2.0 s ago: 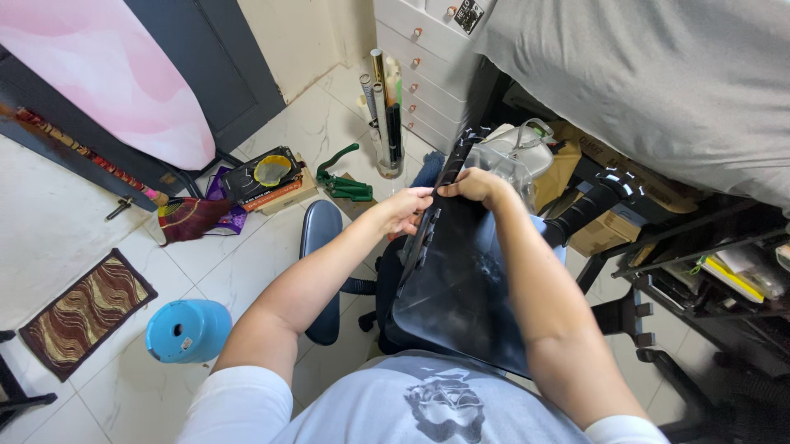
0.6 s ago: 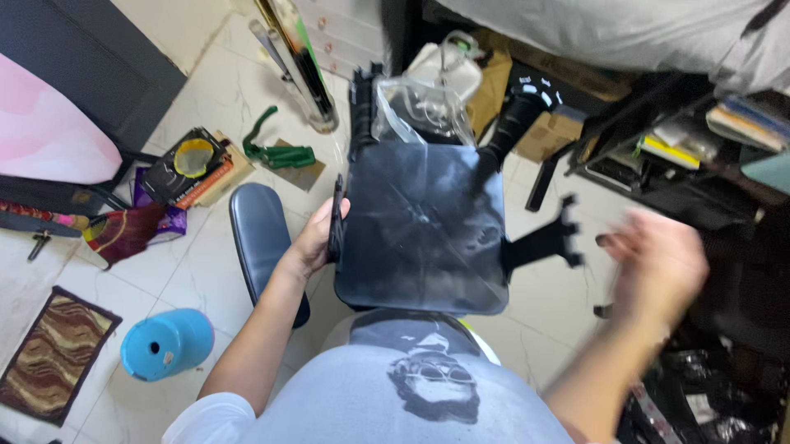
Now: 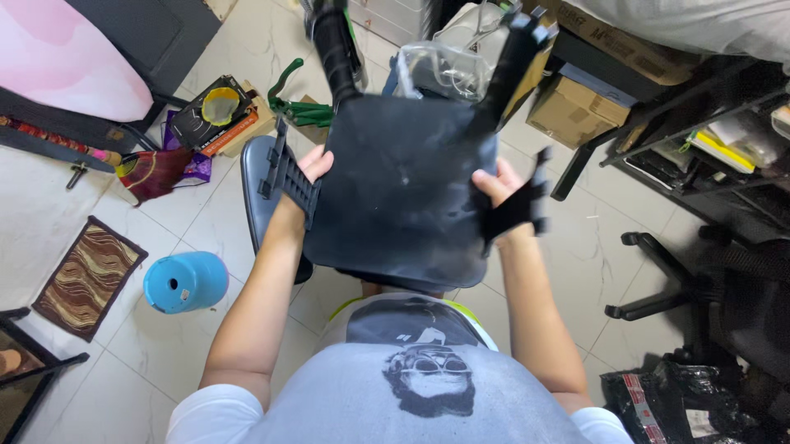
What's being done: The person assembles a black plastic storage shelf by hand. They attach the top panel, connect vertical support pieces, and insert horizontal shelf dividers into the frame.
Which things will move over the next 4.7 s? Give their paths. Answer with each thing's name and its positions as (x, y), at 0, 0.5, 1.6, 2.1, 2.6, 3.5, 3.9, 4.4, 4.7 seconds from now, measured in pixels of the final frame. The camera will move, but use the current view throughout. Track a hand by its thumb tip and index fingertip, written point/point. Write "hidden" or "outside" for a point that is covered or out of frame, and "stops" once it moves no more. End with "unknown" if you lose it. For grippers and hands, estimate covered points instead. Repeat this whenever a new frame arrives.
black plastic shelf frame with upright supports: (401, 185) (359, 199) (379, 200) (394, 206) (406, 202) stops
black square plastic panel: hidden hidden (449, 78) outside outside outside outside outside outside
left hand: (330, 159)/(346, 148) (279, 171)/(296, 162) (301, 175)/(313, 163) (326, 166)/(334, 155) (347, 165)/(351, 157) (313, 62)/(302, 23) (320, 55)/(313, 26) (303, 36)/(311, 17) (276, 28)/outside
right hand: (475, 176)/(471, 155) (502, 160)/(491, 156) (496, 87)/(497, 79) outside unknown

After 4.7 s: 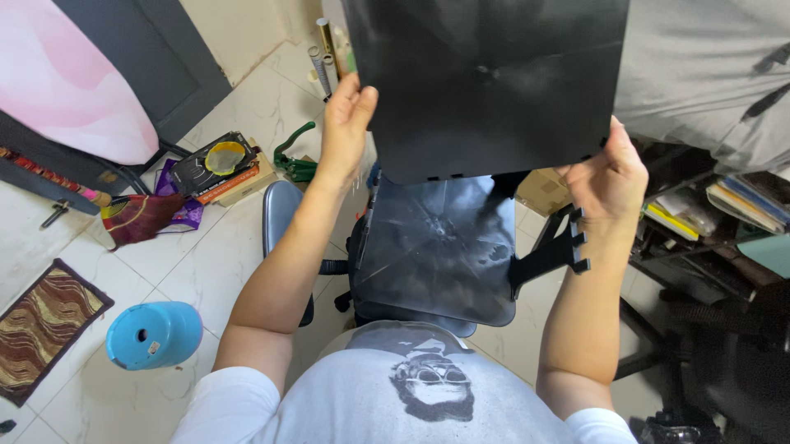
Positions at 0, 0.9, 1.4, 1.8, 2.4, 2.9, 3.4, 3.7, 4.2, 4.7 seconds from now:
black plastic shelf frame with upright supports: (437, 237) (437, 237) (437, 237) (437, 237) (437, 237) (427, 244) (378, 246) (376, 249) (373, 254) (382, 248)
black square plastic panel: (486, 74) (357, 34) (392, 40) (473, 49) (630, 61) (662, 105) (551, 179) (553, 152) (434, 229) (405, 204)
left hand: (374, 89)/(382, 70) (296, 55)/(294, 41) (322, 71)/(314, 57) (358, 61)/(356, 46) (351, 125)/(356, 103) (354, 202)/(365, 189) (309, 220)/(311, 199) (309, 222)/(310, 200) (310, 224)/(311, 204) (321, 216)/(322, 198)
right hand: (625, 124)/(590, 108) (621, 144)/(625, 117) (604, 144)/(606, 126) (622, 71)/(625, 46) (712, 121)/(702, 100) (646, 197)/(650, 185) (577, 230)/(587, 213) (569, 208)/(580, 190) (456, 237)/(457, 226) (446, 220)/(439, 211)

